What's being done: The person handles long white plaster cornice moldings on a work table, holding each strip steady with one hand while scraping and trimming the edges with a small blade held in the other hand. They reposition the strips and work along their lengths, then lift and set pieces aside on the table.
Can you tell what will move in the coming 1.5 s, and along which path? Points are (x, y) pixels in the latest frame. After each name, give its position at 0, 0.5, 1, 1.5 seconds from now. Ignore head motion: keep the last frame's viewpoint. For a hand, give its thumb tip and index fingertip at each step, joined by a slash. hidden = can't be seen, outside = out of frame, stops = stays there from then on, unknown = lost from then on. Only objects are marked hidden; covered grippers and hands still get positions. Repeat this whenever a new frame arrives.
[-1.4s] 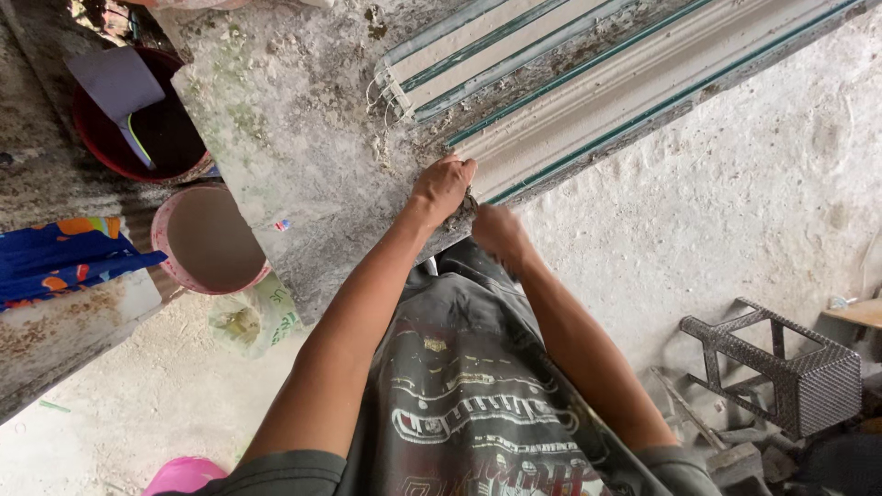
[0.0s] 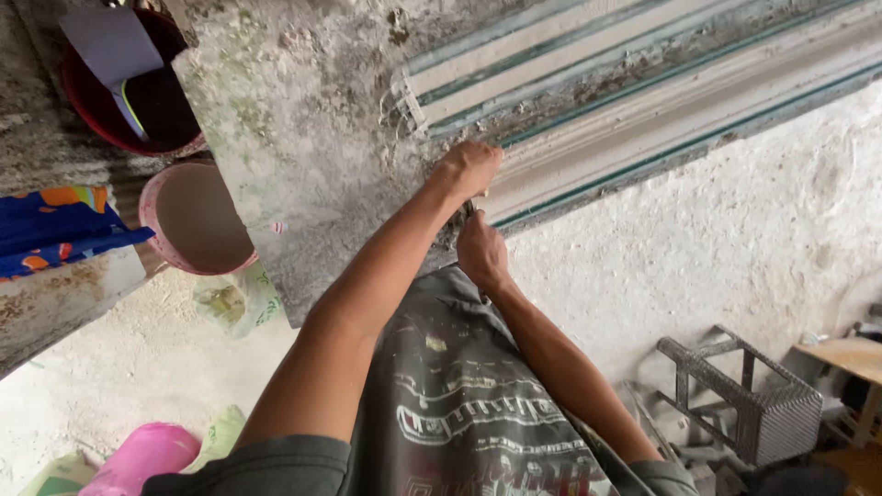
small metal trimming blade: (470, 215) (469, 216) (493, 222) (475, 192)
left hand: (479, 168)/(482, 166) (492, 171)/(484, 162) (468, 193)/(454, 180) (471, 195)/(466, 199)
right hand: (464, 226)/(473, 226) (472, 227)/(479, 229) (490, 233)/(498, 237) (468, 214)/(478, 209)

